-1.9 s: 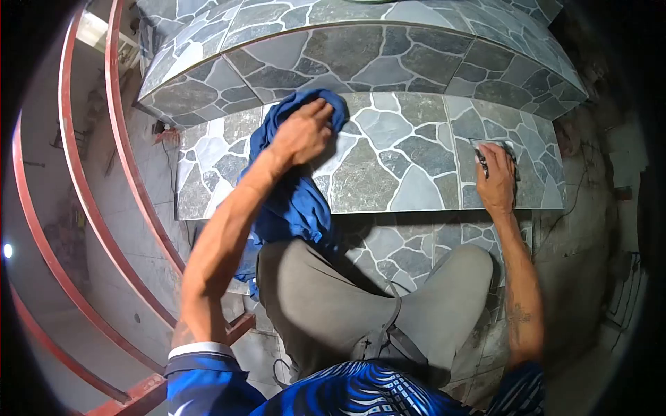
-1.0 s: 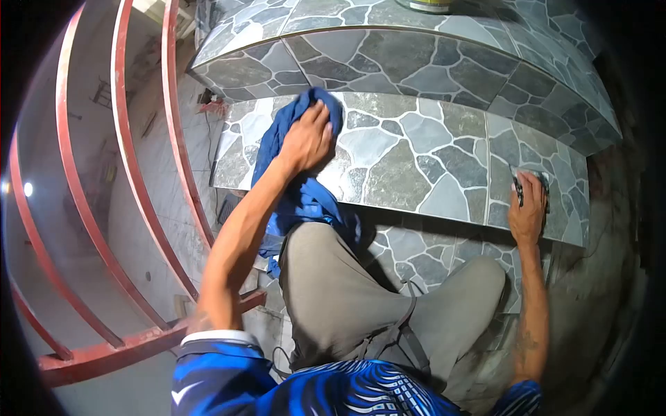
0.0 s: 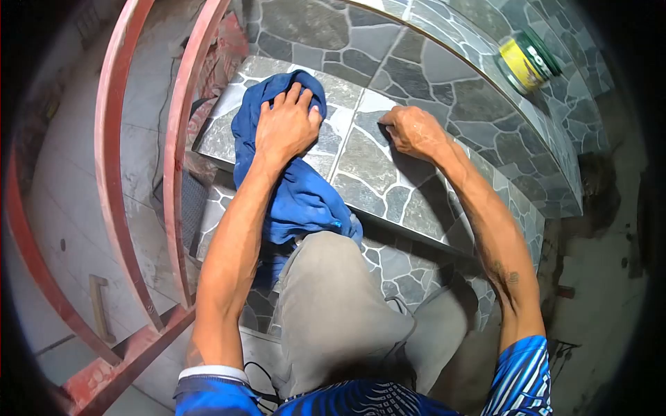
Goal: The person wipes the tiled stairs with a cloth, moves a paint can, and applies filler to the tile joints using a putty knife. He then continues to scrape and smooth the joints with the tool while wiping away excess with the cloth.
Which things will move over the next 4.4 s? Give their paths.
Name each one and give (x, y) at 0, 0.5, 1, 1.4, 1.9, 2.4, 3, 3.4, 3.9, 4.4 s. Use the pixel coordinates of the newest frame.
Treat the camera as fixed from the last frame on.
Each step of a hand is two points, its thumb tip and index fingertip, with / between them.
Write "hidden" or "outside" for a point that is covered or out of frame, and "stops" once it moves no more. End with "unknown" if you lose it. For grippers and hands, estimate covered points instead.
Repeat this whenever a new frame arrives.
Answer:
metal putty knife: (399, 135) (382, 126) (375, 118) (365, 134) (362, 118) (361, 115) (362, 113) (361, 111) (355, 131) (351, 141)
right hand: (395, 130)/(391, 126) (386, 120)/(375, 111) (383, 117)/(370, 108) (373, 134)/(357, 119) (368, 110)/(360, 105) (367, 106)/(362, 101) (368, 106)/(361, 100) (369, 106)/(364, 98) (362, 126)/(354, 117) (359, 135)/(348, 129)

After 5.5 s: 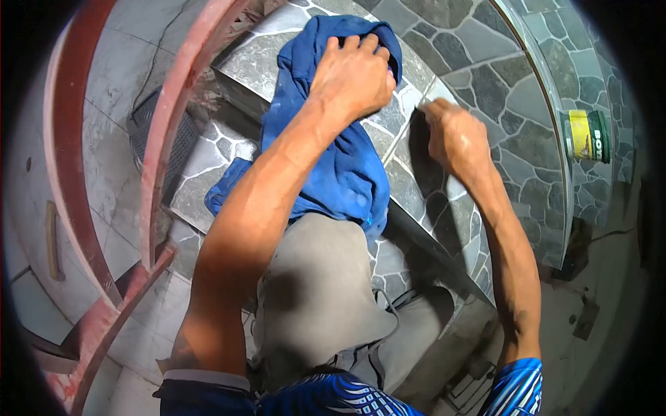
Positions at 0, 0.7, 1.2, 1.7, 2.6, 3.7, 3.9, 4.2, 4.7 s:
metal putty knife: (424, 126) (412, 135) (408, 135) (430, 133) (444, 144) (451, 135) (451, 136) (447, 143) (444, 142)
right hand: (438, 128)/(429, 115) (423, 141)/(414, 124) (421, 140)/(411, 122) (423, 118)/(419, 111) (425, 113)/(425, 101) (431, 114)/(426, 102) (427, 116)/(421, 102) (425, 121)/(421, 108) (420, 122)/(416, 107)

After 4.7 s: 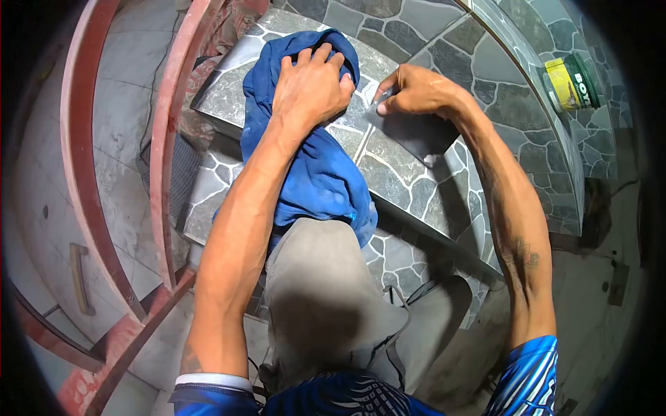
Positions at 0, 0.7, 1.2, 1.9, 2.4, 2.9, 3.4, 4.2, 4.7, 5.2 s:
blue cloth: (306, 151) (310, 156) (329, 156) (355, 168) (348, 139) (330, 163) (346, 171) (364, 148) (353, 143) (352, 141)
metal putty knife: (413, 127) (458, 199) (465, 199) (467, 201) (467, 198) (466, 202) (466, 200) stops
left hand: (345, 76)/(336, 55) (372, 122)/(382, 95) (383, 111)/(394, 82) (388, 165)/(396, 134) (431, 119)/(424, 98) (402, 107)/(395, 96) (407, 130)/(427, 128) (442, 43)/(439, 35) (431, 59)/(428, 53) (416, 60)/(414, 65)
right hand: (382, 113)/(379, 101) (437, 207)/(445, 181) (438, 205)/(451, 183) (442, 209)/(454, 185) (437, 208)/(454, 184) (440, 209)/(454, 187) (438, 207)/(452, 185) (440, 206)/(456, 183) stops

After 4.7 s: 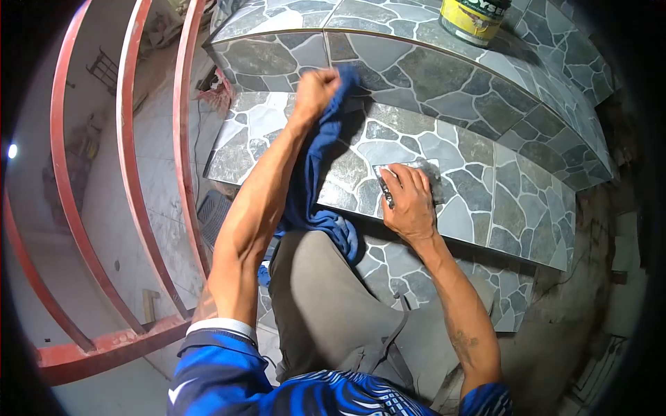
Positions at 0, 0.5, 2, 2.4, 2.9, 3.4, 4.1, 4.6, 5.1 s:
blue cloth: (309, 172) (312, 171) (306, 165) (306, 164) (322, 168) (298, 144) (301, 142) (325, 175) (325, 176)
left hand: (340, 80)/(339, 76) (336, 86)/(338, 90) (327, 65)/(334, 63) (324, 44)/(327, 45) (326, 75)/(328, 69) (368, 38)/(358, 38) (390, 55)/(389, 47) (353, 91)/(352, 86) (339, 93)/(335, 94)

